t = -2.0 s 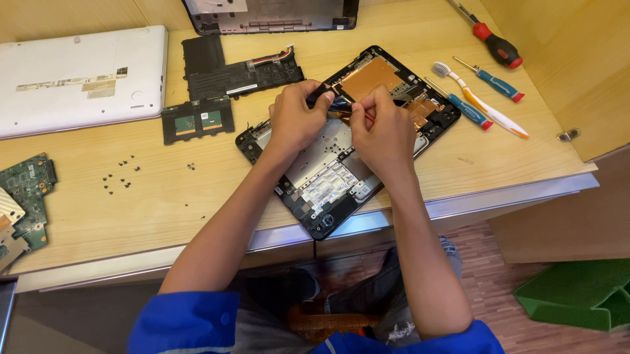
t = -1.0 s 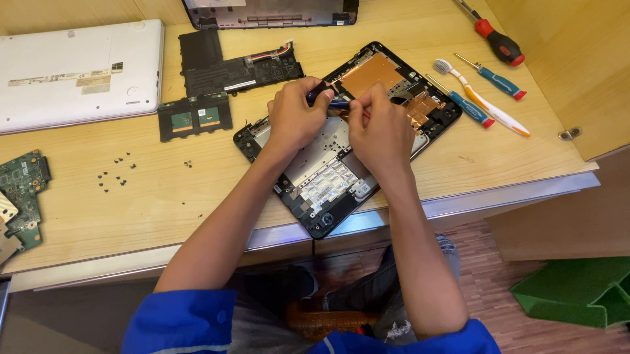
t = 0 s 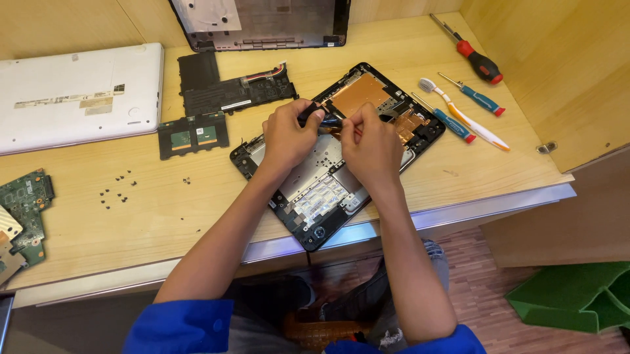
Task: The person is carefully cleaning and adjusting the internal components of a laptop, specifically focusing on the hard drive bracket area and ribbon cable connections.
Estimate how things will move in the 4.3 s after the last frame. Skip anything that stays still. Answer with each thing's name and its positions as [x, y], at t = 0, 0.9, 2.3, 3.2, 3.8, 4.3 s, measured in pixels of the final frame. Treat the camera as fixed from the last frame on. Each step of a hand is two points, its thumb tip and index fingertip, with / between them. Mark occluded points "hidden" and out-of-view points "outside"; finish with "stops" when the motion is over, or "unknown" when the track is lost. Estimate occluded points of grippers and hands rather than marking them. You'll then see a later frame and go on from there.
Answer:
small red precision screwdriver: [350, 127] [364, 121] [338, 124] [333, 129] [334, 131] [338, 129]
right hand: [347, 125]/[352, 129] [346, 123]/[344, 114] [344, 122]/[346, 131] [340, 137]/[338, 140] [339, 139]/[338, 142] [344, 135]/[341, 138]

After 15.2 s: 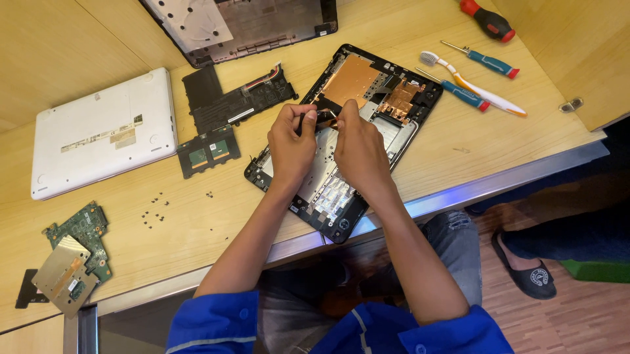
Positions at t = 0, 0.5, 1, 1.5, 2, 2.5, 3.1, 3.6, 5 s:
small red precision screwdriver: [337, 118] [332, 121] [331, 121] [331, 122] [331, 122] [334, 120] [335, 120] [338, 117] [329, 108]
right hand: [343, 119]/[339, 126] [340, 124]/[336, 130] [339, 123]/[336, 129] [340, 124]/[336, 131] [339, 123]/[336, 130] [343, 121]/[339, 128] [343, 121]/[339, 127] [346, 119]/[343, 121] [325, 118]/[331, 120]

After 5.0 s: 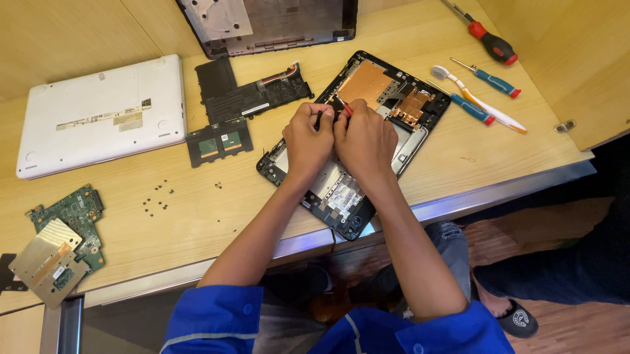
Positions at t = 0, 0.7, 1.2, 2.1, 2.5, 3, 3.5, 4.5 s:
small red precision screwdriver: [348, 109] [364, 114] [362, 116] [364, 121] [363, 118] [362, 118] [359, 116] [357, 117]
black ribbon cable piece: [323, 119] [330, 118] [341, 115] [340, 122] [335, 118] [332, 122] stops
left hand: [330, 114]/[333, 113] [336, 113]/[329, 108] [332, 109]/[335, 110] [345, 116]/[342, 120] [331, 98]/[324, 100] [341, 112]/[344, 116] [340, 111]/[345, 117] [336, 111]/[341, 115]

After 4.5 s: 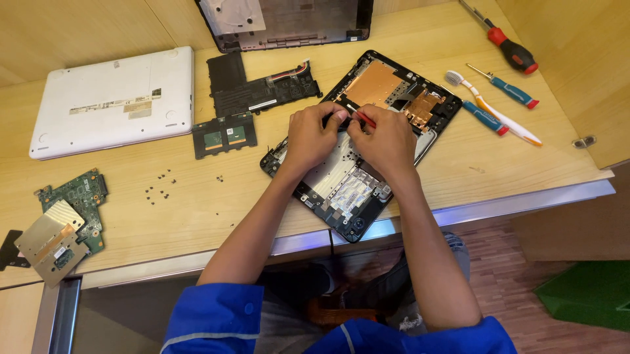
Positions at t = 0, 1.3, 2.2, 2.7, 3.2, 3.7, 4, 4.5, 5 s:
small red precision screwdriver: [364, 118] [368, 115] [371, 113] [366, 114] [370, 114] [381, 106] [376, 114] [363, 112] [358, 112]
right hand: [355, 126]/[353, 124] [354, 123]/[351, 119] [361, 123]/[354, 117] [355, 124]/[352, 120] [356, 123]/[352, 118] [368, 119]/[363, 113] [357, 123]/[356, 115] [356, 116]/[358, 115] [356, 118]/[362, 120]

